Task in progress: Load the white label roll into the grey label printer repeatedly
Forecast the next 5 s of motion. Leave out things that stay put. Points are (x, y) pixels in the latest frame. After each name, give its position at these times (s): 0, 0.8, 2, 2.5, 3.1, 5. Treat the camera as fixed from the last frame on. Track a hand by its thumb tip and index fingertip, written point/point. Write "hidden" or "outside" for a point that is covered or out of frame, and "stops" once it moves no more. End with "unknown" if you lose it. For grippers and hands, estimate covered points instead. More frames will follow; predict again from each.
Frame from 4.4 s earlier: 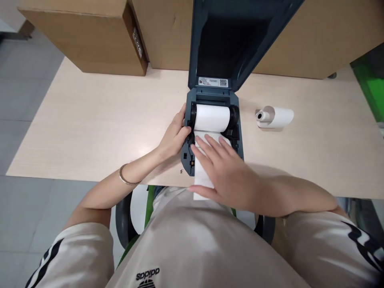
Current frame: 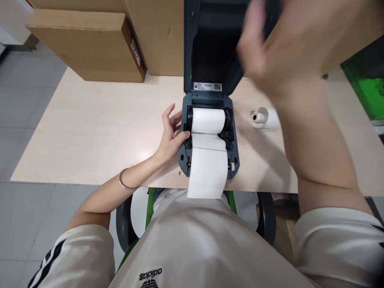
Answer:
large white label roll: (208, 121) (268, 78) (245, 106) stops
small white paper roll: (265, 118) hidden (263, 119) (241, 93) (208, 129) (206, 126)
left hand: (189, 134)/(174, 102) (188, 135)/(179, 109) (189, 134)/(179, 109) (189, 133)/(180, 110) (189, 134)/(180, 110) (206, 180)/(202, 184)
right hand: (227, 50)/(223, 44) (246, 109)/(253, 69) (254, 124)/(265, 121) (236, 111)/(234, 102) (214, 124)/(204, 126) unknown

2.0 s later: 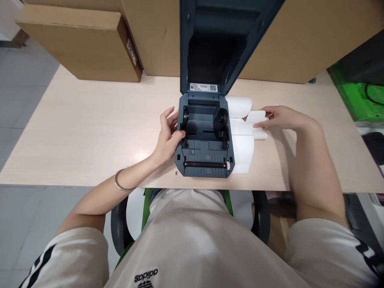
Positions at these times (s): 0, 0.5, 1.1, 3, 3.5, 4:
small white paper roll: (257, 120) (237, 95) (205, 129) (202, 127) (202, 126) hidden
grey label printer lid: (219, 42) (219, 42) (219, 42) (219, 42) (236, 50) (208, 130)
left hand: (185, 134)/(175, 110) (185, 133)/(176, 110) (185, 134)/(176, 110) (202, 179)/(198, 184) (193, 185)/(200, 204) (204, 185)/(209, 180)
right hand: (248, 125)/(258, 122) (230, 112)/(229, 103) (209, 124)/(200, 126) unknown

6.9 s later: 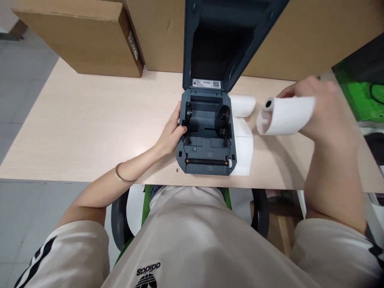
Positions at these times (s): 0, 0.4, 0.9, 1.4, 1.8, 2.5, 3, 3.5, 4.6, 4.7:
large white label roll: (242, 106) (242, 106) (240, 103) (271, 112) (205, 109) (206, 117) stops
left hand: (187, 128)/(187, 98) (187, 128)/(185, 98) (188, 128)/(187, 98) (187, 127)/(186, 97) (186, 128)/(188, 97) (186, 128)/(182, 100) (185, 128)/(183, 100) (186, 127)/(184, 99) (168, 111)/(187, 99) (167, 110)/(187, 100)

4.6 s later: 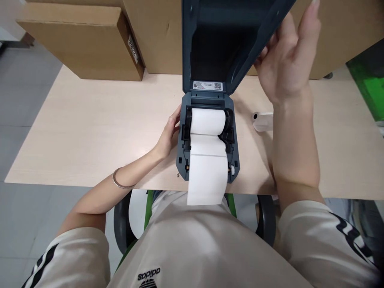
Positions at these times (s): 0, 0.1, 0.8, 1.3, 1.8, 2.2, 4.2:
grey label printer lid: (223, 40) (225, 41) (233, 103) (215, 133) (211, 132) (211, 133) (221, 43)
left hand: (168, 116)/(188, 103) (167, 115)/(188, 103) (165, 115)/(189, 104) (175, 125)/(187, 99) (189, 140)/(178, 96) (185, 139)/(178, 98) (188, 131)/(181, 103)
right hand: (309, 10)/(256, 5) (287, 27)/(240, 28) (285, 105)/(244, 101) (235, 173)/(219, 128) (236, 161)/(217, 135) (223, 169)/(215, 135) unknown

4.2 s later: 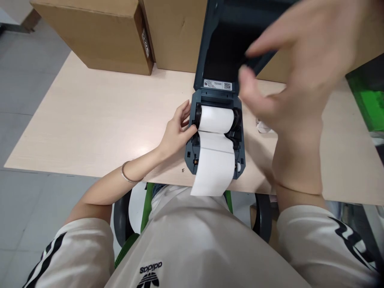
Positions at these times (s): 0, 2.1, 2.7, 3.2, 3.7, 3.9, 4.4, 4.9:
small white paper roll: (263, 126) (263, 126) (277, 124) (300, 116) (217, 116) (215, 126) (214, 123) (212, 124)

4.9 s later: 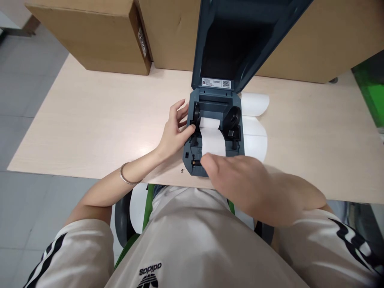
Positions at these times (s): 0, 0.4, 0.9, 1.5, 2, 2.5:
small white paper roll: (209, 124) (210, 125) (213, 125) (212, 125) (212, 125) (211, 177)
grey label printer lid: (237, 38) (237, 38) (237, 38) (237, 38) (237, 73) (236, 114)
left hand: (195, 127)/(186, 100) (197, 129)/(186, 104) (199, 129)/(192, 106) (204, 190)/(205, 183) (200, 183)/(196, 186) (205, 188)/(204, 179)
right hand: (219, 163)/(211, 174) (216, 172)/(201, 169) (228, 181)/(201, 165) (237, 188)/(230, 191) unknown

